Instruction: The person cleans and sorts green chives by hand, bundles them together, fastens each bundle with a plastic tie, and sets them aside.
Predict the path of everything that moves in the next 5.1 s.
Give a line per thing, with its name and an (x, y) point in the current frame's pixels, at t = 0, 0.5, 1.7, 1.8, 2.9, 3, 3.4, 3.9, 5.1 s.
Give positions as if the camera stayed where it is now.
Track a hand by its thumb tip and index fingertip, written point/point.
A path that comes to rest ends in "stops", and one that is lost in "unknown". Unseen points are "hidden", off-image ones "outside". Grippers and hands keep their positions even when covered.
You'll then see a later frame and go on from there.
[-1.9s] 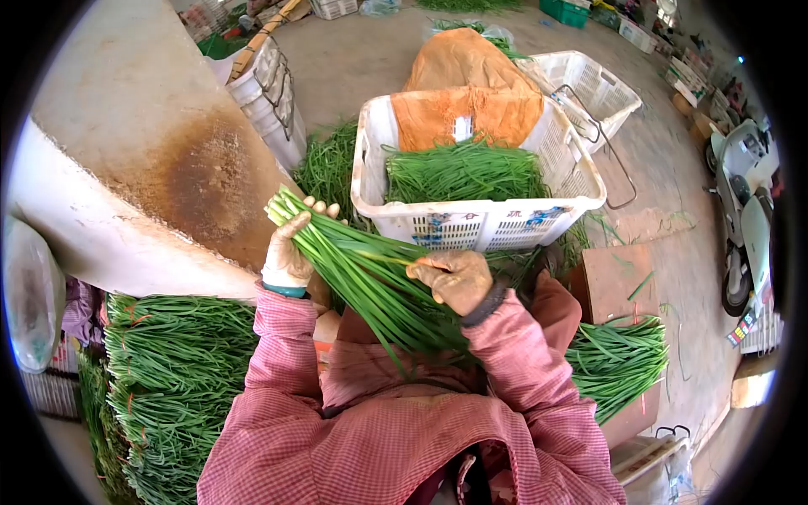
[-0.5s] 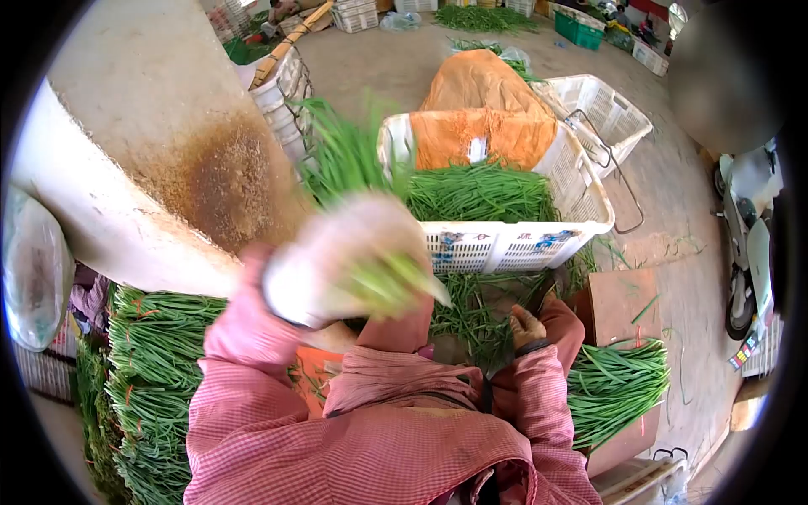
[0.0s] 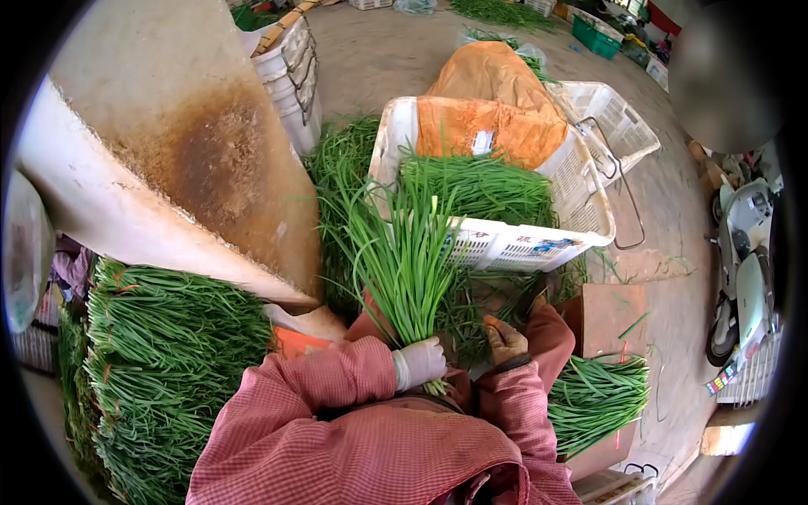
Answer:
bunch of green chives: (407, 284) (408, 288) (413, 264) (409, 278) (570, 382) (547, 375) (602, 395) hidden hidden
left hand: (430, 371)/(430, 369) (436, 372)/(434, 368) (453, 374)/(452, 366) (442, 373)/(440, 370) (611, 335)/(616, 326) (583, 262)/(594, 260) (466, 147)/(473, 139) (518, 201)/(514, 168) (508, 172)/(504, 162)
right hand: (490, 327)/(490, 316) (442, 201)/(439, 201) (381, 312)/(378, 308) (459, 275)/(450, 281) (537, 401)/(554, 386) (559, 391)/(556, 380) (633, 388)/(633, 402) (639, 258)/(661, 241) (516, 160)/(537, 159)

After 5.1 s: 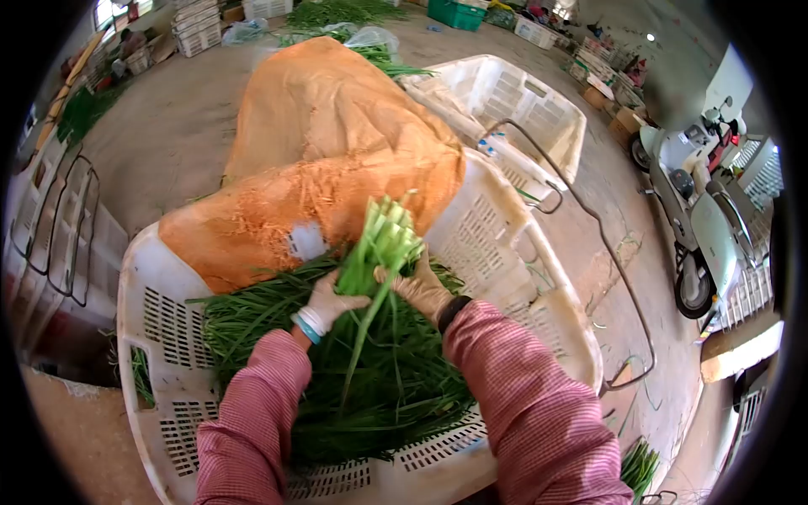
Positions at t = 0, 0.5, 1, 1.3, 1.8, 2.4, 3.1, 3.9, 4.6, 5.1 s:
thick bunch of green chives: (375, 259) (357, 290) (345, 337) hidden hidden hidden hidden hidden hidden hidden
left hand: (369, 300)/(358, 270) (352, 320)/(301, 230) (349, 358)/(316, 269) unknown
right hand: (377, 280)/(419, 239) (360, 283)/(369, 237) (325, 303)/(332, 280) unknown

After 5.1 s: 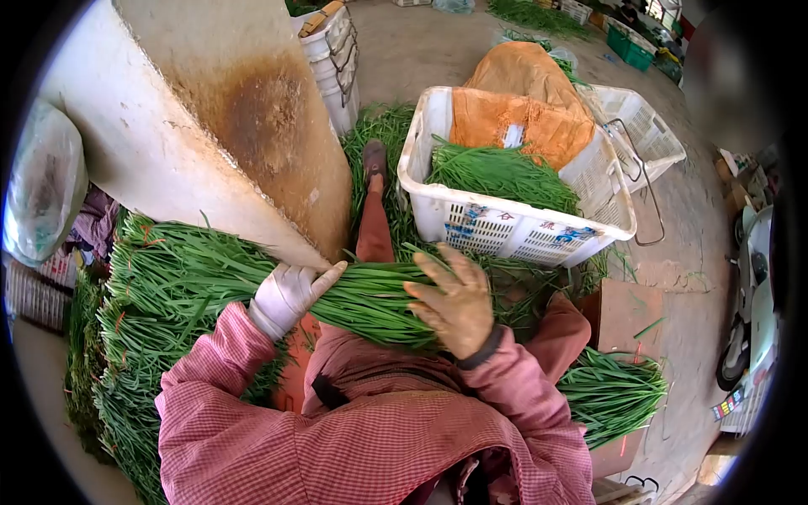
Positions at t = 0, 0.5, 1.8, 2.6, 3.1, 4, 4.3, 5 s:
thick bunch of green chives: (366, 300) (369, 306) (379, 305) (376, 307) (398, 308) (439, 304) (415, 295) (422, 308)
left hand: (311, 284)/(342, 261) (304, 291)/(330, 269) (330, 390)/(358, 356) (338, 384)/(362, 345) (336, 378)/(360, 333) (411, 317)/(433, 297) (401, 321)/(420, 297) (392, 337)/(414, 312)
right hand: (426, 301)/(416, 288) (518, 272)/(514, 265) (497, 267)/(505, 245) (421, 299)/(434, 280) (502, 270)/(496, 262) (499, 251)/(474, 253) (489, 284)/(490, 269) (459, 302)/(454, 309)

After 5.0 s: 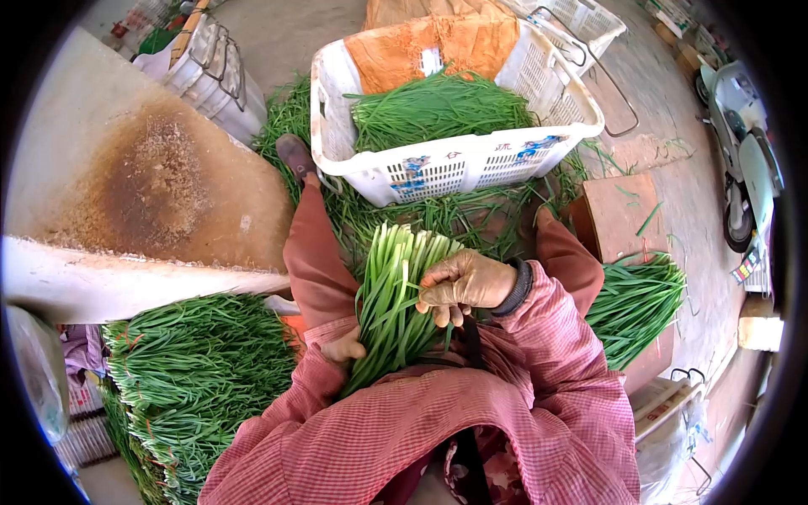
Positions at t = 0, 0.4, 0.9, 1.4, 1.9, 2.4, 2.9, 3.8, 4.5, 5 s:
thick bunch of green chives: (395, 303) (399, 301) (398, 302) (394, 303) (392, 303) (389, 280) (412, 284) (383, 288) (375, 223) (203, 201)
left hand: (375, 352)/(390, 308) (380, 354)/(396, 313) (382, 357)/(396, 316) (380, 359)/(394, 320) (373, 361)/(389, 323) (389, 332)/(389, 294) (410, 358)/(433, 311) (376, 359)/(405, 328) (394, 270)/(398, 241) (222, 200)/(228, 189)
right hand: (425, 301)/(424, 308) (563, 174)/(551, 174) (497, 214)/(490, 214) (480, 259)/(479, 255) (485, 247)/(485, 256) (415, 323)/(411, 267) (454, 191)/(431, 194) (494, 199)/(508, 175) (405, 258)/(422, 203) (227, 230)/(212, 149)

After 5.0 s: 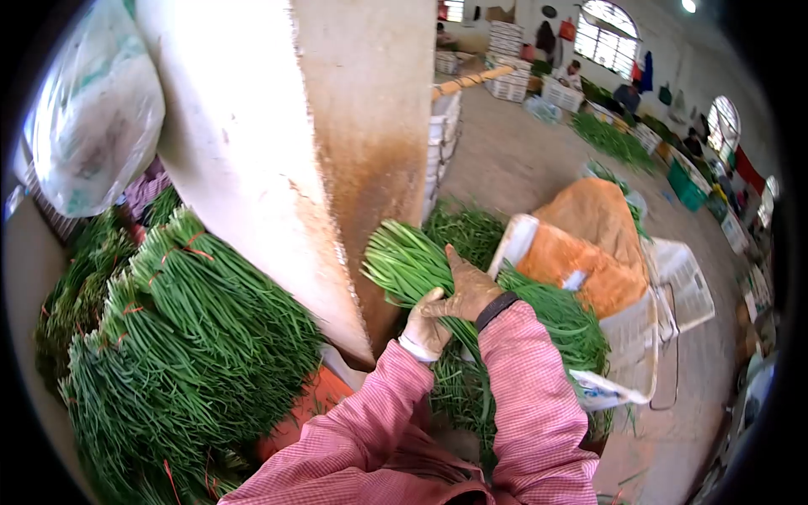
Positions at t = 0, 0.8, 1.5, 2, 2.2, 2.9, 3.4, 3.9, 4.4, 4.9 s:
thick bunch of green chives: (423, 275) (610, 434) outside outside hidden hidden hidden hidden hidden hidden
left hand: (439, 291)/(450, 289) (569, 491)/(587, 423) (649, 486)/(645, 467) outside/(639, 499) outside/(638, 498) outside outside stops
right hand: (427, 314)/(456, 248) (616, 444)/(603, 418) outside outside outside outside outside outside outside outside

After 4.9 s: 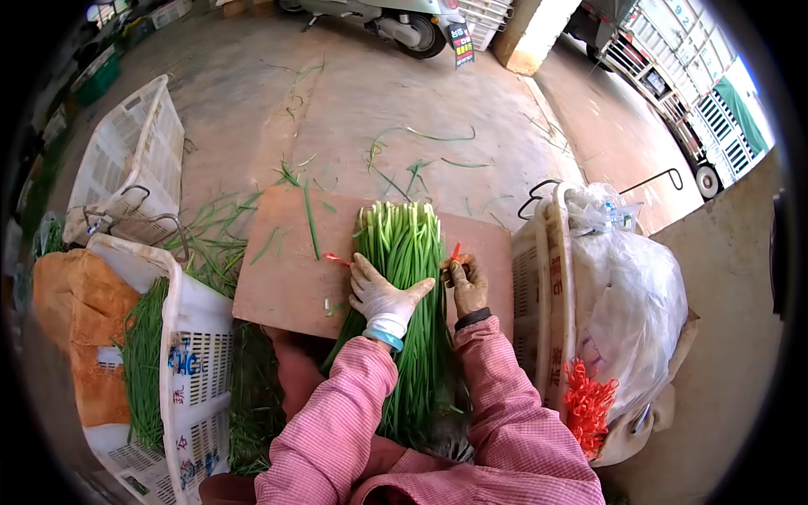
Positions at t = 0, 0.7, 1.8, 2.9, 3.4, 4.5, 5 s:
large bundle of green chives: (404, 303) (396, 301) (405, 300) (407, 283) (404, 335) (402, 282) (406, 307)
red plastic tie: (453, 256) (442, 251) (469, 266) stops
left hand: (427, 282)/(354, 256) (345, 251)/(333, 256) unknown
right hand: (452, 263)/(451, 263) (445, 257)/(443, 253) (401, 322)/(409, 319) (336, 395)/(297, 307) (490, 287)/(484, 283) (437, 269)/(428, 289) (493, 277)/(489, 276)

